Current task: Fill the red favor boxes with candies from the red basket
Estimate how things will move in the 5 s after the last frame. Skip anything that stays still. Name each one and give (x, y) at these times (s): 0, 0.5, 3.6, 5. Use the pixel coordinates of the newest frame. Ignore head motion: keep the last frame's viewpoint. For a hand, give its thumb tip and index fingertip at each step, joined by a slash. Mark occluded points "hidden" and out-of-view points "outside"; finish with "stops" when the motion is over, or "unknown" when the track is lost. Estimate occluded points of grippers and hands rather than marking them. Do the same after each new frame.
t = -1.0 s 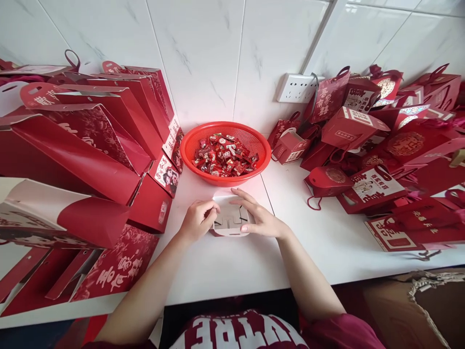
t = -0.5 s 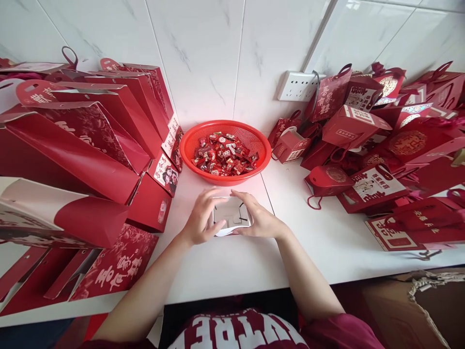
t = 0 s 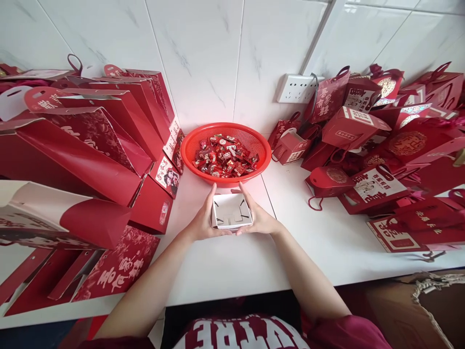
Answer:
dark red wrapped candy: hidden hidden (245, 171) (226, 224)
left hand: (231, 235)/(219, 188) (231, 235)/(225, 197) (230, 239)/(225, 200) (191, 176)/(190, 165)
right hand: (236, 236)/(240, 183) (234, 233)/(242, 182) (239, 177)/(238, 173) (244, 234)/(241, 184)

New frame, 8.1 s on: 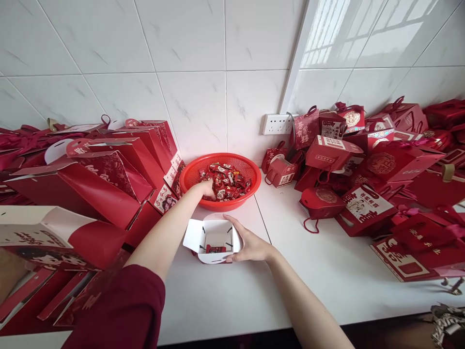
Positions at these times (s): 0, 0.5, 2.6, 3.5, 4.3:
red favor box with white interior: (214, 240) (215, 242) (224, 246) (224, 246) (221, 242)
red and gold wrapped candy: hidden (212, 187) (225, 246) stops
left hand: (218, 195)/(216, 187) (217, 190)/(214, 189) (219, 272)/(216, 225) (219, 272)/(216, 225) (215, 260)/(207, 221)
right hand: (229, 265)/(224, 215) (229, 266)/(224, 216) (225, 184)/(215, 180) (225, 204)/(223, 193) (216, 176)/(217, 184)

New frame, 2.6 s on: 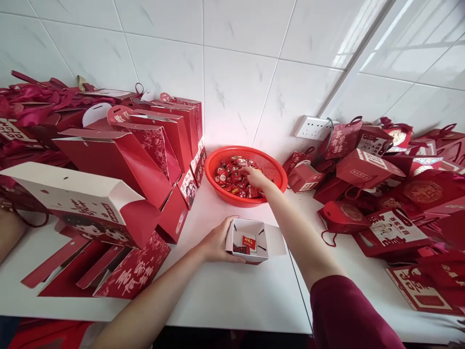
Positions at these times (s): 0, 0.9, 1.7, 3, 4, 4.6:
small red wrapped candy: hidden hidden (249, 176) (244, 248) hidden hidden
left hand: (242, 265)/(240, 218) (242, 265)/(240, 218) (237, 252)/(234, 213) (252, 274)/(247, 224) (248, 269)/(245, 220) (248, 269)/(246, 221)
right hand: (249, 178)/(238, 172) (246, 198)/(243, 187) (248, 168)/(245, 177) (250, 246)/(246, 245) (253, 176)/(250, 172) (249, 181)/(248, 183)

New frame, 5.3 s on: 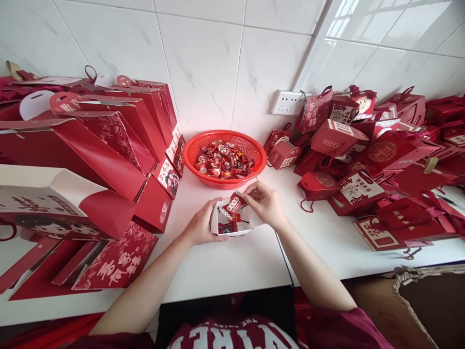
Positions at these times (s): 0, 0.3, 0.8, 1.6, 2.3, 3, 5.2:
red favor box with white interior: (234, 218) (234, 219) (233, 215) (229, 217) (228, 212) (227, 215) outside
red and white wrapped candy: (234, 205) (229, 213) (229, 213) hidden hidden hidden hidden
left hand: (230, 240)/(222, 199) (230, 241)/(223, 198) (207, 222)/(205, 189) (220, 228)/(227, 210) (218, 212)/(211, 193) (219, 214)/(223, 207) outside
right hand: (242, 193)/(246, 195) (254, 199)/(250, 202) (263, 197)/(254, 194) (244, 233)/(237, 216) (236, 213)/(240, 190) (237, 216)/(233, 210) (241, 210)/(240, 203)

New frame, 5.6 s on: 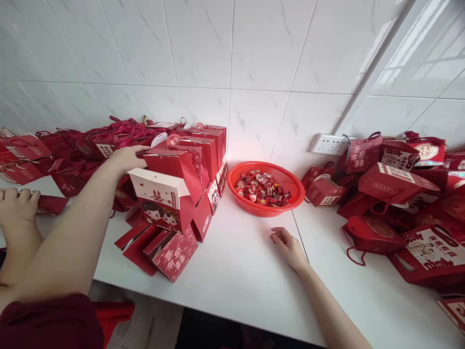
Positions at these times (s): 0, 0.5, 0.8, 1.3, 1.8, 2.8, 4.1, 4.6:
red favor box with white interior: (139, 155) (139, 155) (139, 158) (139, 163) (119, 151) hidden hidden hidden
cream and red cartoon couple gift bag: (160, 201) (160, 201) (160, 201) (164, 191) (241, 182) (178, 184) (167, 199) (168, 197)
right hand: (274, 235)/(272, 232) (272, 233)/(270, 232) (234, 221)/(229, 215) (181, 174)/(181, 174) (256, 170)/(258, 170) (202, 159)/(202, 164) (195, 199)/(196, 202) (205, 215)/(204, 209)

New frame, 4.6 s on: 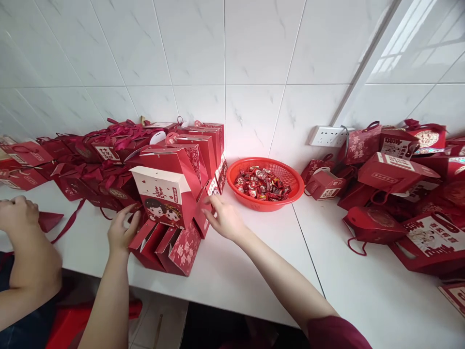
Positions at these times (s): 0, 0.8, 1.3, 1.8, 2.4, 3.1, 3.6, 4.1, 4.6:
red favor box with cord handles: (373, 225) (373, 225) (350, 212) (260, 241) (272, 241) (264, 234) (263, 220) (265, 225) (265, 227)
left hand: (138, 212)/(136, 206) (264, 229)/(267, 217) (260, 229)/(263, 218) (253, 211)/(256, 205) (261, 221)/(269, 220) (254, 215)/(263, 213) (256, 219)/(263, 215) (269, 244)/(269, 207) (266, 241)/(261, 204)
right hand: (205, 210)/(203, 205) (339, 211)/(335, 210) (360, 211)/(357, 203) (273, 230)/(266, 215) (284, 231)/(272, 224) (262, 240)/(264, 225) (270, 238)/(270, 240) (265, 245)/(266, 214) (267, 239)/(273, 208)

